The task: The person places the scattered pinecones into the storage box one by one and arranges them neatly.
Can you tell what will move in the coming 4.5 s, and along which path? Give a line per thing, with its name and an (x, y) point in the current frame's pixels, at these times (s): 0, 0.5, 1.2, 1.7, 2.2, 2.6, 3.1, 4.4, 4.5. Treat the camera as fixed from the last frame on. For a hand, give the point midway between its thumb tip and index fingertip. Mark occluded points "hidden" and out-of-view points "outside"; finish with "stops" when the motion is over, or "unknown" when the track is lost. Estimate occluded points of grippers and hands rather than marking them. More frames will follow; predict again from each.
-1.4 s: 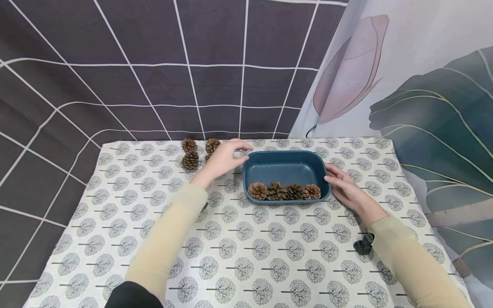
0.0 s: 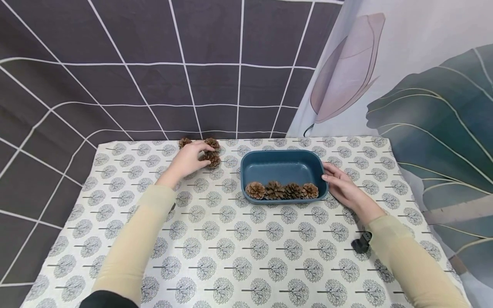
brown pinecone: (213, 160) (212, 160) (212, 161) (212, 158) (219, 155) (233, 154) (248, 158) (255, 173) (255, 174)
left hand: (214, 155) (214, 157) (214, 159) (215, 156) (224, 153) (237, 152) (253, 156) (262, 172) (262, 173)

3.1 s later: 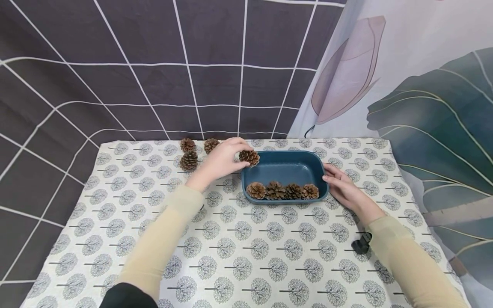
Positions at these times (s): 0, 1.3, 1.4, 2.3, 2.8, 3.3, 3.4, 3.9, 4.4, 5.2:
brown pinecone: (250, 158) (256, 173) stops
left hand: (254, 156) (263, 172) (263, 173) (263, 175) (259, 168) (242, 154) (238, 151) (221, 145) (216, 144) (216, 142)

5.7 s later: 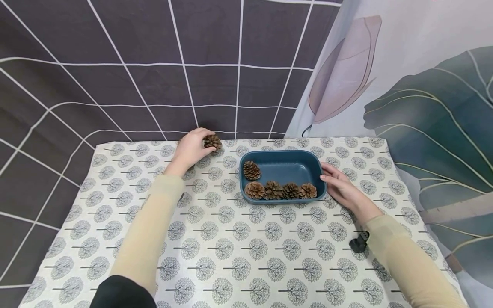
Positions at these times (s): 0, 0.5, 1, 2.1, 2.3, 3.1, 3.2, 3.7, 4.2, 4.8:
brown pinecone: (213, 143) (226, 144) (247, 147) (271, 166) (270, 168) (268, 171) stops
left hand: (217, 140) (231, 140) (253, 144) (278, 164) (277, 165) (275, 169) (275, 169) (276, 170) (275, 168) (261, 160)

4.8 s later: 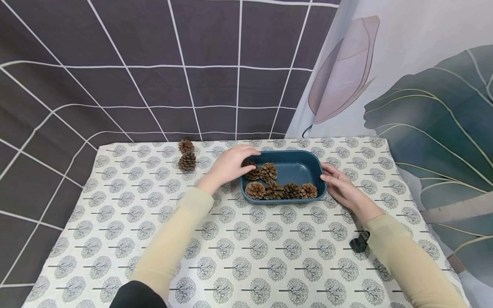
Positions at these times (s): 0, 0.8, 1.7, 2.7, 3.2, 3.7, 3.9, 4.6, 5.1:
brown pinecone: (187, 162) hidden (188, 160) (188, 160) (191, 161) (206, 160) (211, 158) (237, 152) (257, 153)
left hand: (261, 160) (226, 152) (197, 154) (192, 156) (195, 157) (211, 156) (216, 154) (242, 147) (264, 147)

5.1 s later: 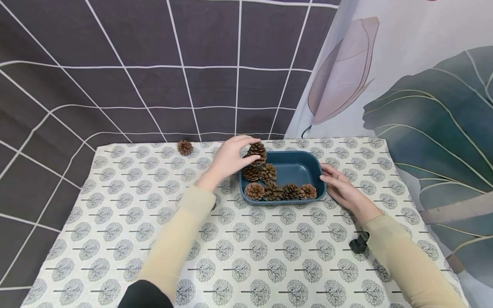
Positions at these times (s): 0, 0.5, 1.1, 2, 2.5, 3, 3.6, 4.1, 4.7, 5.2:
brown pinecone: (257, 154) (273, 158) (287, 163) (287, 172) (286, 174) stops
left hand: (263, 147) (279, 152) (294, 159) (295, 171) (294, 172) (294, 173) (287, 168) (268, 155) (234, 146) (208, 143)

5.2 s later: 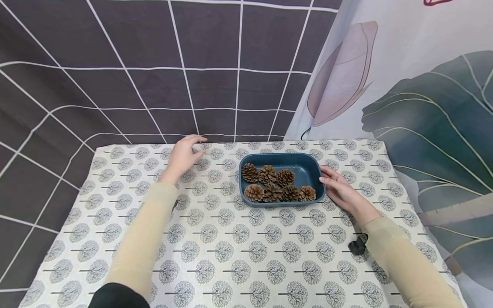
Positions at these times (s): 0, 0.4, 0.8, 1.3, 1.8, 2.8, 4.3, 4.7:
brown pinecone: (184, 149) (184, 149) (185, 148) (185, 148) (185, 149) (216, 144) (292, 155) (301, 160)
left hand: (208, 144) (192, 141) (186, 143) (185, 145) (186, 145) (217, 142) (295, 152) (306, 157)

